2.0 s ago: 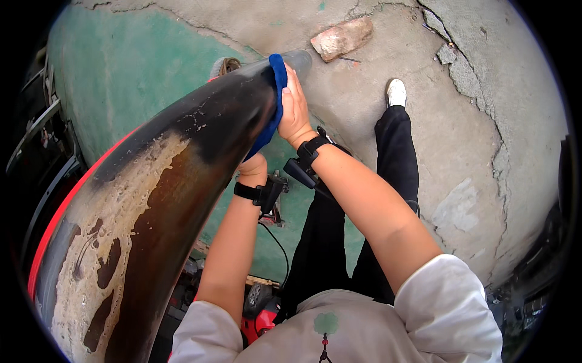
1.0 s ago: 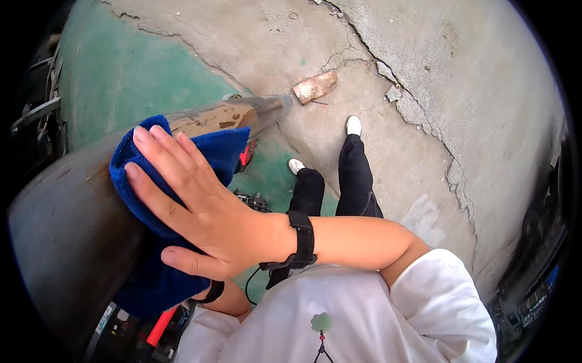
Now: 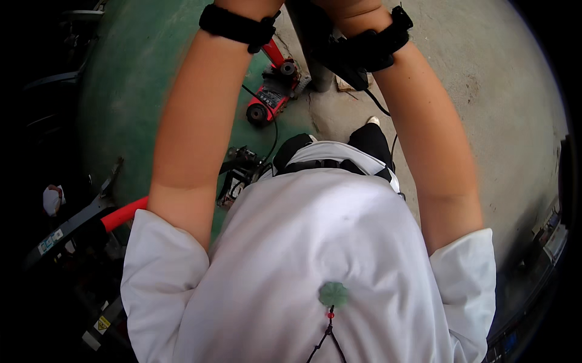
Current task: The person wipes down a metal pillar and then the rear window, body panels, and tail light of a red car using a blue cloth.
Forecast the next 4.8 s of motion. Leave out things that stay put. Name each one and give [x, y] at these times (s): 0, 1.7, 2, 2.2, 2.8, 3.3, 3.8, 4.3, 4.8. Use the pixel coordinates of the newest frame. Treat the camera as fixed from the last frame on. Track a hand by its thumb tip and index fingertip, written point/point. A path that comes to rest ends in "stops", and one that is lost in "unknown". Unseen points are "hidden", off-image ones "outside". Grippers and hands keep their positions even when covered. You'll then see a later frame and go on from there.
blue cloth: hidden hidden outside outside [321, 180] [323, 278] [346, 328] [363, 355] [351, 359]

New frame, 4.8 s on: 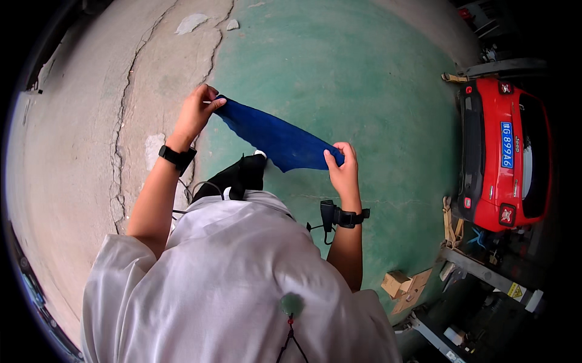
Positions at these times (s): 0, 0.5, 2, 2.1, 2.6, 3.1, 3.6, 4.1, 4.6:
blue cloth: [277, 141] [358, 100] [471, 144] [473, 151] [519, 160] [509, 106] [511, 84] [505, 96] [516, 149]
left hand: [224, 98]/[213, 98] [342, 78]/[340, 73] [473, 122]/[475, 123] [476, 131]/[477, 131] [515, 144]/[515, 144] [504, 86]/[503, 86] [505, 79]/[508, 79] [490, 79]/[491, 78] [512, 137]/[514, 136]
right hand: [328, 151]/[335, 147] [397, 133]/[399, 129] [467, 162]/[466, 163] [471, 171]/[470, 173] [517, 169]/[520, 176] [508, 108]/[513, 112] [507, 82]/[511, 82] [507, 95]/[512, 96] [515, 150]/[518, 152]

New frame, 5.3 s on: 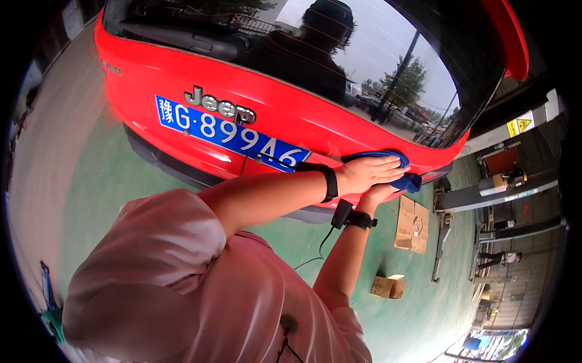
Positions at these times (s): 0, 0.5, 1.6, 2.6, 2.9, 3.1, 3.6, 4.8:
blue cloth: [387, 168] [266, 121] [122, 20] outside outside [463, 52] [420, 156] [131, 12]
left hand: [378, 175]/[401, 170] [236, 129]/[262, 104] [114, 43]/[104, 40] unknown
right hand: [400, 174]/[402, 165] [259, 130]/[299, 121] [121, 9]/outside outside [427, 4]/outside [463, 76]/[477, 70] [411, 170]/[418, 168] [128, 14]/outside

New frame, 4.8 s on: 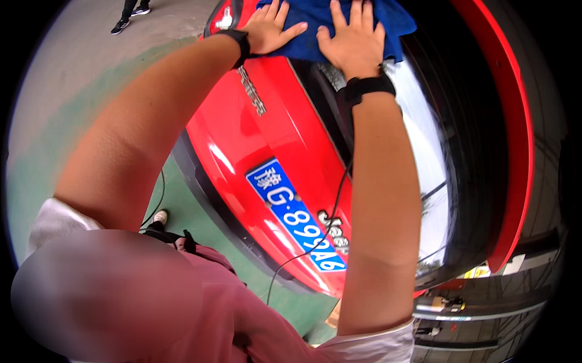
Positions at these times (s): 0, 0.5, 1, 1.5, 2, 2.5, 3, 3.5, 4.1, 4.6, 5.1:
blue cloth: [320, 23] [278, 20] [383, 25] [463, 173] [419, 263] [394, 261] [411, 160] [389, 123] [440, 253] [398, 282] [441, 242]
left hand: [302, 32]/[288, 8] [266, 24]/[267, 10] [374, 29]/outside [444, 188]/[451, 157] [398, 272]/[417, 260] [366, 274]/[385, 259] [383, 265]/[402, 232] [406, 253]/[420, 203] [387, 278]/[404, 266] [373, 291]/[388, 283] [384, 282]/[395, 271]
right hand: [327, 29]/[340, 4] [275, 20]/[278, 8] [397, 34]/[406, 11] [461, 187]/[484, 167] [419, 263]/[439, 262] [388, 263]/[407, 254] [413, 147]/[398, 111] [392, 108]/[366, 81] [456, 256]/[474, 246] [402, 288]/[413, 288] [433, 234]/[449, 218]

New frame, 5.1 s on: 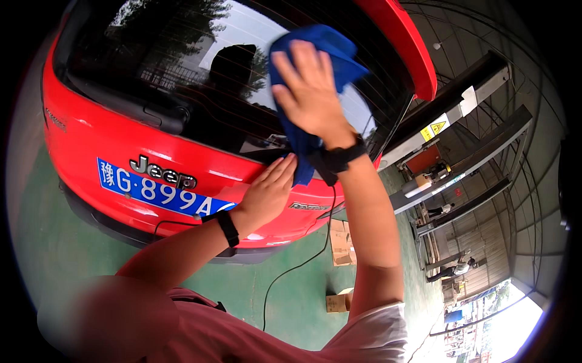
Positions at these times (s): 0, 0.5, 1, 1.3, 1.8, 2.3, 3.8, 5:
blue cloth: [307, 95] [301, 61] [354, 150] [329, 184] [175, 172] [78, 110] [122, 129] [322, 191]
left hand: [288, 189]/[291, 168] [273, 151]/[271, 130] [308, 178]/[315, 158] [286, 202]/[297, 185] [125, 169]/[138, 147] [51, 96]/[59, 81] [103, 154]/[85, 140] [314, 196]/[332, 189]
right hand: [279, 93]/[281, 61] [298, 32]/[296, 3] [381, 132]/[393, 127] [354, 179]/[365, 175] [208, 177]/[231, 162] [68, 125]/[74, 97] [97, 152]/[98, 123] [307, 205]/[323, 203]

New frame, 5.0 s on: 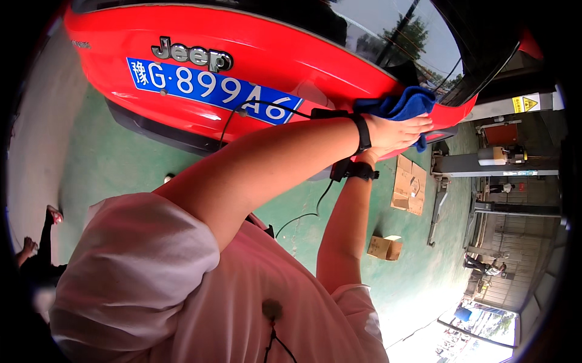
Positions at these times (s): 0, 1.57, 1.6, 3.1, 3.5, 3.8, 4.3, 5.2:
blue cloth: [402, 109] [195, 77] [189, 77] [152, 93] [182, 106] [204, 116] [294, 146] [294, 146]
left hand: [392, 109]/[415, 108] [173, 97]/[185, 83] [168, 98]/[179, 84] [164, 89]/[149, 69] [171, 107]/[157, 86] [185, 123]/[181, 99] [253, 154]/[277, 140] [258, 161]/[282, 144]
right hand: [381, 123]/[399, 126] [190, 106]/[203, 83] [186, 105]/[197, 82] [183, 124]/[177, 108] [217, 134]/[212, 119] [238, 141]/[236, 124] [320, 160]/[329, 147] [302, 160]/[310, 147]

